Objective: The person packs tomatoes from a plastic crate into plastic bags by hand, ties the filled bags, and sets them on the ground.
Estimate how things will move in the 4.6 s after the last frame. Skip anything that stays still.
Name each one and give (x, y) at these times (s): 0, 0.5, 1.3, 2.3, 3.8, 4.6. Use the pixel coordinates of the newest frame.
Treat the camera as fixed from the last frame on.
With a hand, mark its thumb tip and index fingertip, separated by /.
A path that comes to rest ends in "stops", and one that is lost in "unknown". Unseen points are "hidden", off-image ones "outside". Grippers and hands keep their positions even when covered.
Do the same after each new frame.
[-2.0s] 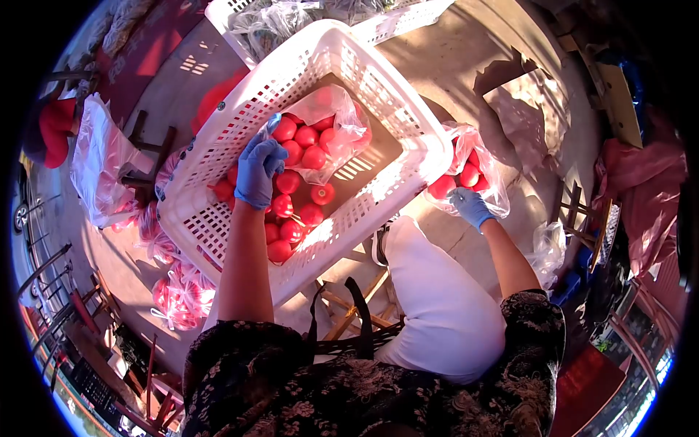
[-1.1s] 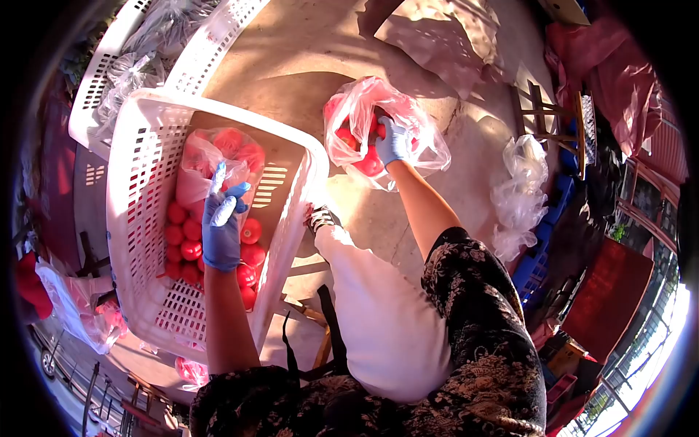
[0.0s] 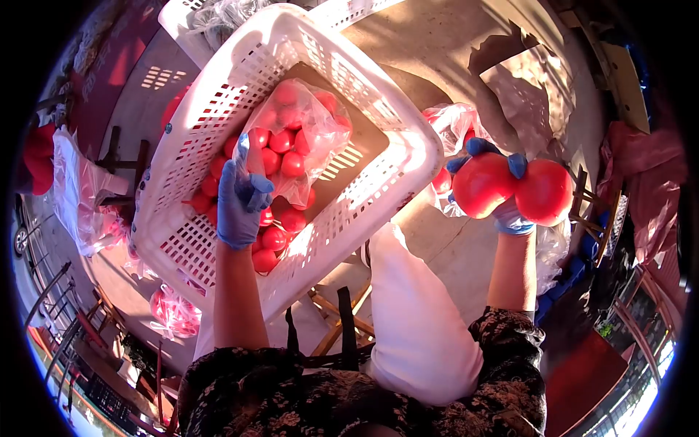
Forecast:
clear plastic bag of tomatoes: (297, 137) (252, 147) (263, 141) (278, 142) (284, 139) (284, 139)
pair of red tomatoes: (512, 188) (271, 127) (275, 141) (275, 141) hidden hidden
left hand: (230, 160)/(249, 140) (185, 170)/(215, 142) (175, 166)/(205, 147) (195, 128)/(229, 129) (181, 144)/(174, 128) (280, 133)/(278, 115)
right hand: (556, 184)/(509, 163) (275, 168)/(268, 141) (335, 141)/(346, 132) (337, 155)/(357, 153) (376, 144)/(372, 131) (361, 123)/(353, 114)

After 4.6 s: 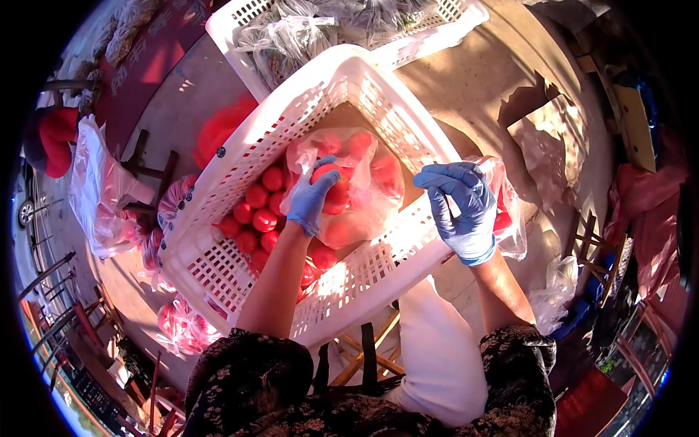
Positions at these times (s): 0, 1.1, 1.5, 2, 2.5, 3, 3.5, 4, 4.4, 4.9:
clear plastic bag of tomatoes: (347, 184) (347, 184) (347, 184) (325, 182) (327, 190) (331, 189) (334, 181) (346, 165) (364, 188) (362, 184)
red tomato: (331, 180) (358, 203) (345, 166) (320, 211) (326, 185) (320, 188) (320, 188) hidden hidden hidden
left hand: (337, 177)/(332, 157) (312, 167)/(336, 166) (284, 159)/(306, 141) (275, 191)/(278, 181) (262, 184)/(274, 167) (257, 187)/(277, 170) (266, 208)/(288, 174) (307, 185)/(318, 172) (326, 196)/(337, 170) (333, 201)/(331, 168)
right hand: (431, 188)/(429, 180) (383, 163)/(372, 167) (347, 169)/(356, 141) (319, 211)/(326, 201) (338, 188)/(334, 161) (365, 207)/(381, 187) (396, 189)/(384, 181) (349, 194)/(343, 185) (472, 219)/(472, 205) (463, 224)/(473, 211)

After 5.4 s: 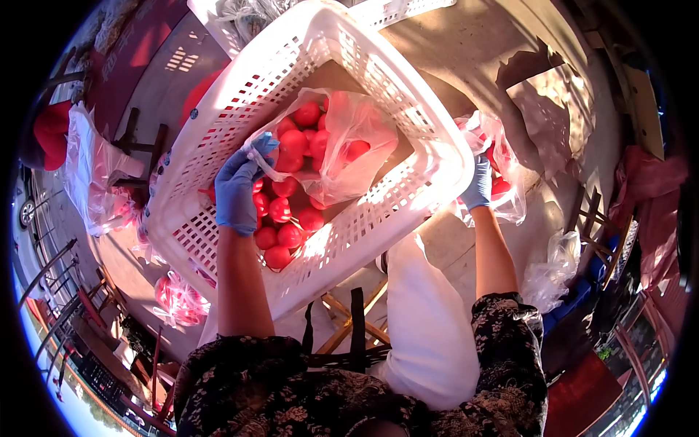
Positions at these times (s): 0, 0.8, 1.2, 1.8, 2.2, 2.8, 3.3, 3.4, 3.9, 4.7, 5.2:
red tomato: (461, 173) (490, 144) (354, 128) (114, 245) (108, 334) outside outside outside (194, 409) (237, 299) (223, 306)
left hand: (252, 157)/(260, 140) (263, 167)/(272, 154) (169, 322)/(96, 233) (96, 370)/(73, 314) (116, 395)/(98, 394) outside outside outside outside/(187, 430) (221, 311)/(220, 319) (209, 318)/(205, 323)
right hand: (451, 174)/(467, 156) (511, 182)/(515, 124) (246, 429)/(204, 79) (75, 352)/(70, 317) (99, 391)/(96, 372) outside outside outside outside/(176, 435) (194, 318)/(200, 313) (184, 315)/(189, 314)

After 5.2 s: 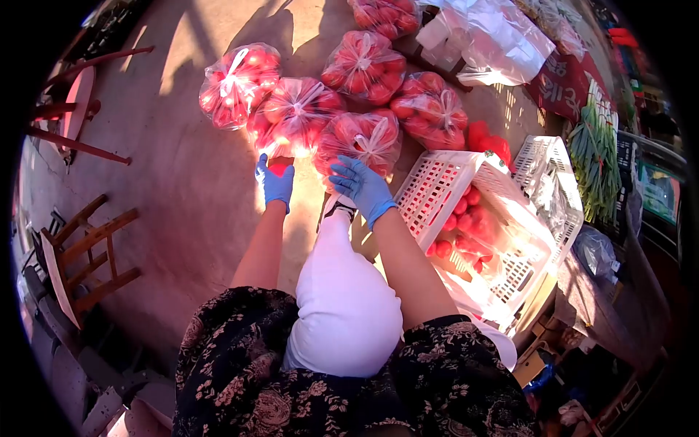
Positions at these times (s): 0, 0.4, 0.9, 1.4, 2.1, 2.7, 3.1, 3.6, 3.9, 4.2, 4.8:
clear plastic bag of tomatoes: (481, 240) (481, 240) (481, 240) (481, 240) (481, 240) (481, 240) (481, 240) (488, 244) (499, 247) (501, 254) (511, 287)
thin pinkish plastic bag of tomatoes: (482, 328) (482, 328) (482, 328) (490, 332) (486, 329) (494, 337) (510, 329) (511, 324) (511, 324) (511, 324) (502, 327)
red tomato: (280, 167) hidden hidden hidden hidden hidden hidden (450, 248) hidden hidden hidden
left hand: (292, 168)/(266, 156) (506, 289)/(513, 256) (560, 352)/(560, 346) (518, 336)/(516, 334) (502, 321)/(498, 316) (518, 327)/(515, 329) (517, 336)/(526, 334) (517, 257)/(508, 245) (520, 231)/(518, 235) (515, 247)/(515, 244) (538, 320)/(541, 315)
right hand: (352, 161)/(338, 159) (518, 263)/(508, 247) (553, 381)/(557, 372) (481, 351)/(480, 345) (475, 357)/(476, 352) (489, 363)/(490, 356) (511, 339)/(512, 338) (504, 275)/(507, 276) (527, 286)/(524, 277) (521, 290)/(524, 281) (508, 351)/(510, 345)

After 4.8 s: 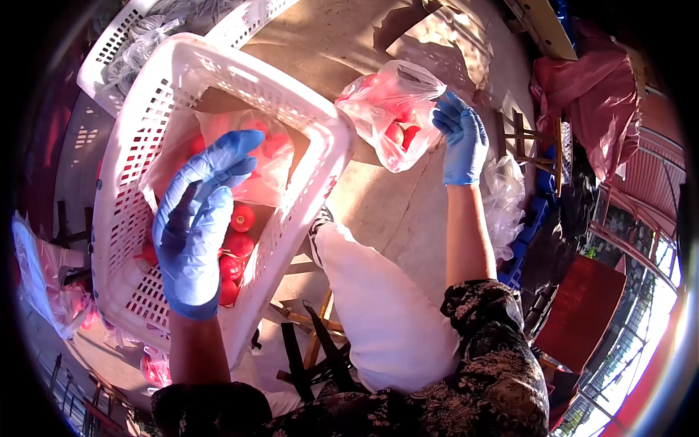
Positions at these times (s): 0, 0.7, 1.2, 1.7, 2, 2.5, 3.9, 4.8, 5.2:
clear plastic bag of tomatoes: (246, 158) (246, 158) (246, 158) (246, 158) (246, 158) (246, 158) (183, 192) (191, 173) (201, 175)
large red tomato: hidden (397, 128) (397, 137) (279, 150) (247, 168) (236, 153) (193, 207) (197, 183) (197, 183)
left hand: (232, 190)/(235, 141) (391, 184)/(399, 174) (423, 170)/(413, 89) (246, 106)/(279, 101) (264, 182)/(226, 129) (191, 152)/(201, 123) (137, 207)/(144, 207) (136, 214)/(145, 197) (132, 213)/(147, 202)
right hand: (458, 113)/(447, 99) (387, 132)/(400, 124) (426, 100)/(370, 102) (292, 129)/(282, 109) (273, 110)/(258, 122) (233, 264)/(215, 242) (174, 204)/(193, 193) (206, 139)/(204, 104) (240, 124)/(245, 128)

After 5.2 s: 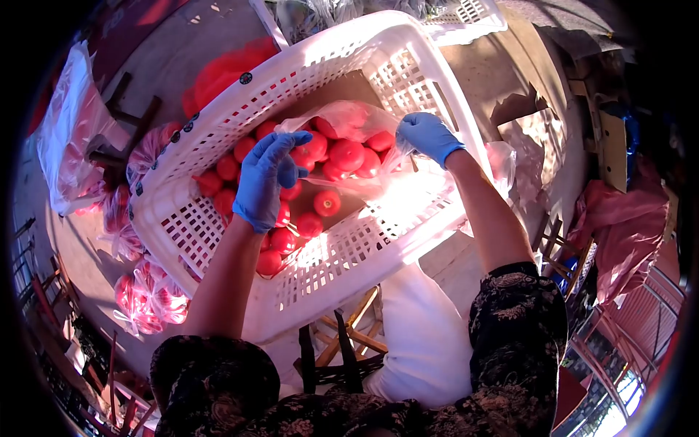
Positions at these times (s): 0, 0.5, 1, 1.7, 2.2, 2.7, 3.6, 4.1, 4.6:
clear plastic bag of tomatoes: (344, 147) (344, 150) (341, 152) (342, 143) (335, 145) (341, 146) (344, 145) (348, 147) (359, 133)
left hand: (289, 138)/(308, 139) (295, 142)/(316, 128) (310, 157)/(326, 147) (366, 171)/(363, 177) (293, 156)/(303, 154) (275, 157)/(277, 165) (307, 145)/(307, 134) (343, 147)/(338, 147) (323, 161)/(313, 162)
right hand: (406, 129)/(404, 135) (381, 173)/(397, 171) (408, 143)/(390, 137) (350, 189)/(342, 187) (380, 117)/(384, 131) (384, 129)/(393, 135) (379, 118)/(375, 124) (375, 140)/(392, 103) (387, 169)/(395, 104)

